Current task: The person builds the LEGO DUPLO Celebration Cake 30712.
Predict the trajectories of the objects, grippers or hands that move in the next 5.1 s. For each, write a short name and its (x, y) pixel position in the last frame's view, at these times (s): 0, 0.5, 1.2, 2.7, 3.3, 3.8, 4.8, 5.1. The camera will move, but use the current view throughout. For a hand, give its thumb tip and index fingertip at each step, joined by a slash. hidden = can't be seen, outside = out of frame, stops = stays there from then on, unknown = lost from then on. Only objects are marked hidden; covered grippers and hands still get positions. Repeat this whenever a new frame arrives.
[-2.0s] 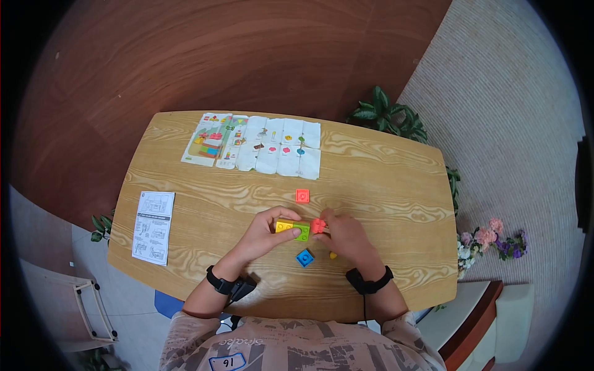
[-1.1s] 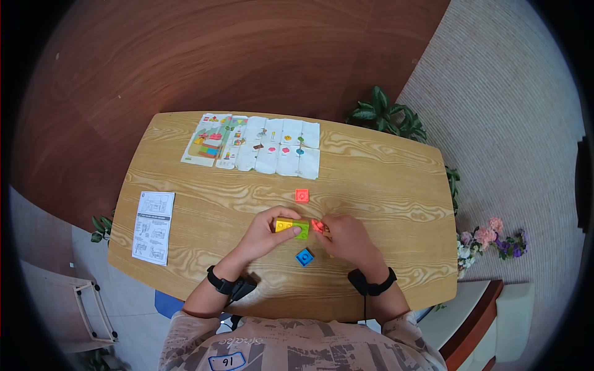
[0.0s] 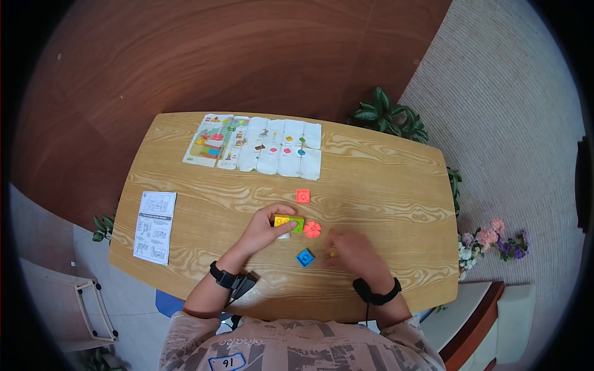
yellow and green brick pair: (289, 224) (292, 225) (290, 225) (280, 213) stops
coral square brick: (303, 196) (303, 196) (303, 196) (303, 196) (303, 196) (303, 196) (299, 207) (308, 207)
left hand: (295, 225)/(294, 214) (296, 227)/(296, 213) (294, 221)/(291, 209) (280, 258)/(288, 241) (297, 241)/(293, 222) (300, 240)/(301, 227) (298, 242)/(299, 229) (293, 238)/(288, 230)
right hand: (328, 262)/(333, 244) (331, 257)/(335, 246) (324, 253)/(333, 242) (333, 229)/(342, 205) (327, 222)/(338, 194) (318, 215)/(323, 191) (301, 215)/(305, 203) (305, 218)/(313, 204)

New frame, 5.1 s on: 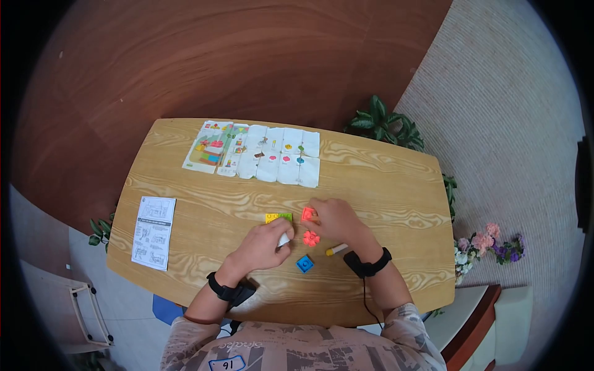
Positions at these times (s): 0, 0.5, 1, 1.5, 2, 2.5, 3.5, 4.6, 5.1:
yellow and green brick pair: (279, 218) (279, 218) (279, 218) (279, 218) (294, 230) stops
coral flower piece: (311, 238) (311, 238) (308, 231) (305, 224) (310, 220) (305, 221) (288, 233) stops
coral square brick: (307, 214) (287, 221) (283, 219) (274, 209) (293, 228) (283, 215) stops
white rounded brick: (283, 240) (272, 229) (270, 227) (261, 220) (276, 233) (268, 225) (274, 249) hidden hidden
left hand: (293, 245)/(289, 236) (289, 226)/(283, 225) (286, 224)/(281, 220) (279, 216)/(275, 209) (294, 234)/(294, 223) (286, 220)/(288, 217) (285, 217)/(292, 220) (286, 220)/(288, 222) (287, 222)/(290, 223)
right hand: (304, 224)/(313, 211) (297, 241)/(304, 216) (307, 240)/(315, 229) (301, 231)/(307, 221) (305, 229)/(312, 218) (297, 232)/(304, 218) (282, 246)/(303, 231) (317, 282)/(320, 258) (325, 258)/(332, 243)

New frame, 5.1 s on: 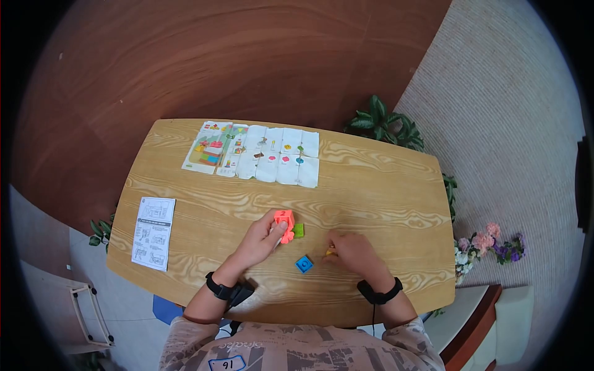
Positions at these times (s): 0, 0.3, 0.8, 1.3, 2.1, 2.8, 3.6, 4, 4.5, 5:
coral flower piece: (287, 237) (288, 237) (288, 239) (299, 264) (297, 254) (288, 242) (279, 229) (270, 220) (275, 234) (278, 239)
coral square brick: (284, 219) (284, 219) (286, 221) (306, 248) (311, 250) (299, 261) (293, 267) (295, 265) (300, 263) (303, 261)
white rounded brick: hidden hidden hidden hidden hidden (280, 246) (273, 236) (265, 228) hidden hidden
toy candle with yellow flame: (330, 251) (333, 251) (327, 245) hidden hidden hidden hidden hidden hidden (336, 238)
brown studded plate: hidden hidden hidden (323, 250) (328, 250) (313, 262) hidden hidden hidden hidden
left hand: (286, 222)/(289, 223) (288, 223)/(289, 224) (289, 224)/(290, 226) (306, 255)/(303, 250) (308, 261)/(303, 251) (295, 249)/(291, 241) (291, 235)/(288, 223) (279, 222)/(278, 214) (289, 237)/(287, 224) (290, 245)/(289, 230)
right hand: (324, 258)/(332, 243) (330, 256)/(334, 246) (324, 251)/(333, 243) (308, 259)/(310, 238) (314, 255)/(314, 242) (306, 264)/(303, 254) (299, 267)/(295, 259) (305, 263)/(297, 257) (310, 262)/(302, 253) (315, 260)/(307, 252)

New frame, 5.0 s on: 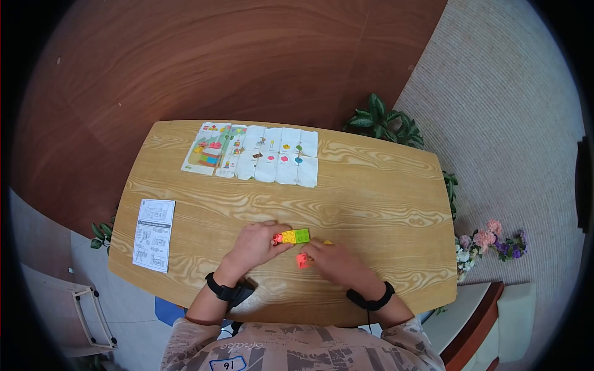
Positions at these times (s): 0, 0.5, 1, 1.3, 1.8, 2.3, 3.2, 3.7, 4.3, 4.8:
yellow and green brick pair: (295, 237) (303, 245) hidden hidden hidden hidden (309, 246) stops
coral square brick: (303, 261) (303, 238) (297, 244) (297, 244) (294, 243) (295, 245) stops
blue square brick: (310, 266) (310, 266) (310, 266) (310, 266) (310, 266) (310, 266) (310, 266) (310, 266) (323, 256) (324, 249)
brown studded plate: hidden hidden (310, 248) (309, 248) hidden hidden hidden hidden hidden (335, 249)
left hand: (290, 246)/(289, 230) (296, 254)/(295, 238) (300, 255)/(294, 237) (300, 256)/(294, 239) (294, 254)/(288, 239) (292, 256)/(290, 239) stops
right hand: (315, 260)/(307, 252) (312, 244)/(308, 232) (305, 253)/(305, 241) (303, 253)/(303, 239) (302, 253)/(300, 239) (304, 252)/(299, 241) (301, 272)/(302, 260) (303, 281)/(304, 268) (325, 266)/(333, 250) (325, 264)/(336, 241)

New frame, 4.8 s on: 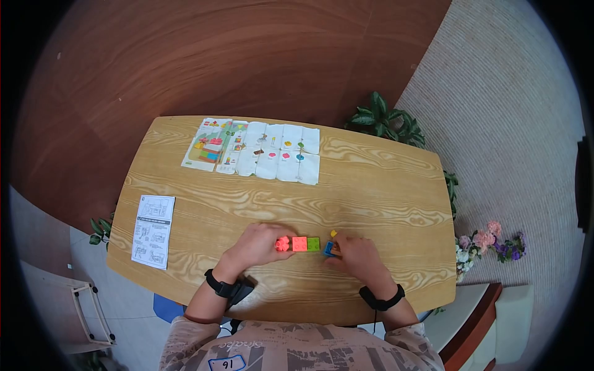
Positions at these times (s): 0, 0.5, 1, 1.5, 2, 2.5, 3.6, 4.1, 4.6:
blue square brick: (329, 249) (322, 236) (315, 234) (311, 236) (312, 237) (314, 234) (313, 241) stops
brown studded plate: (336, 248) (333, 241) (325, 241) (321, 243) (323, 239) (326, 236) (321, 243) (318, 249) (316, 247)
right hand: (326, 263)/(336, 239) (321, 249)/(326, 229) (318, 246)/(318, 228) (318, 246)/(311, 230) (315, 242)/(315, 233) (316, 236)/(315, 226) (312, 252)/(316, 239) (310, 255)/(315, 241) (308, 255)/(312, 240)

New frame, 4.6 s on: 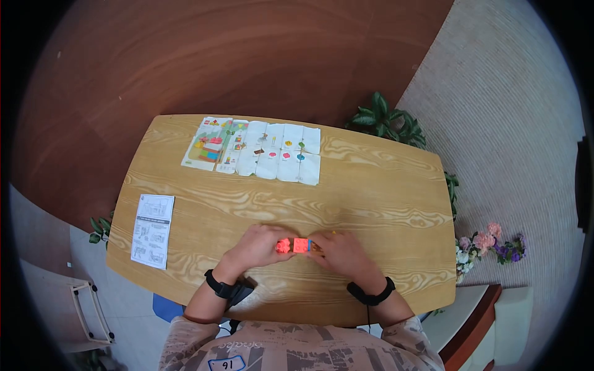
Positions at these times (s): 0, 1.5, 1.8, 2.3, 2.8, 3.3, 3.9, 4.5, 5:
coral flower piece: (283, 245) (297, 240) (299, 243) (323, 238) hidden hidden hidden hidden hidden
white rounded brick: hidden (287, 247) (291, 249) (278, 238) (288, 246) (304, 236) (304, 241) (304, 244) (297, 226)
brown studded plate: (316, 249) (316, 245) (313, 247) (331, 241) (305, 251) (332, 241) (329, 238) (330, 237) (339, 229)
left hand: (291, 252)/(296, 238) (302, 251)/(307, 224) (301, 252)/(308, 227) (299, 234)/(299, 225) (284, 224)/(286, 237) (303, 243)/(305, 226) (301, 250)/(307, 230) (301, 254)/(307, 235) (295, 237)/(298, 217)
right hand: (308, 256)/(313, 241) (303, 248)/(304, 235) (296, 252)/(303, 236) (314, 241)/(316, 232) (289, 259)/(295, 244) (314, 246)/(314, 237) (314, 243)/(317, 237) (316, 243)/(319, 235) (323, 228)/(327, 228)

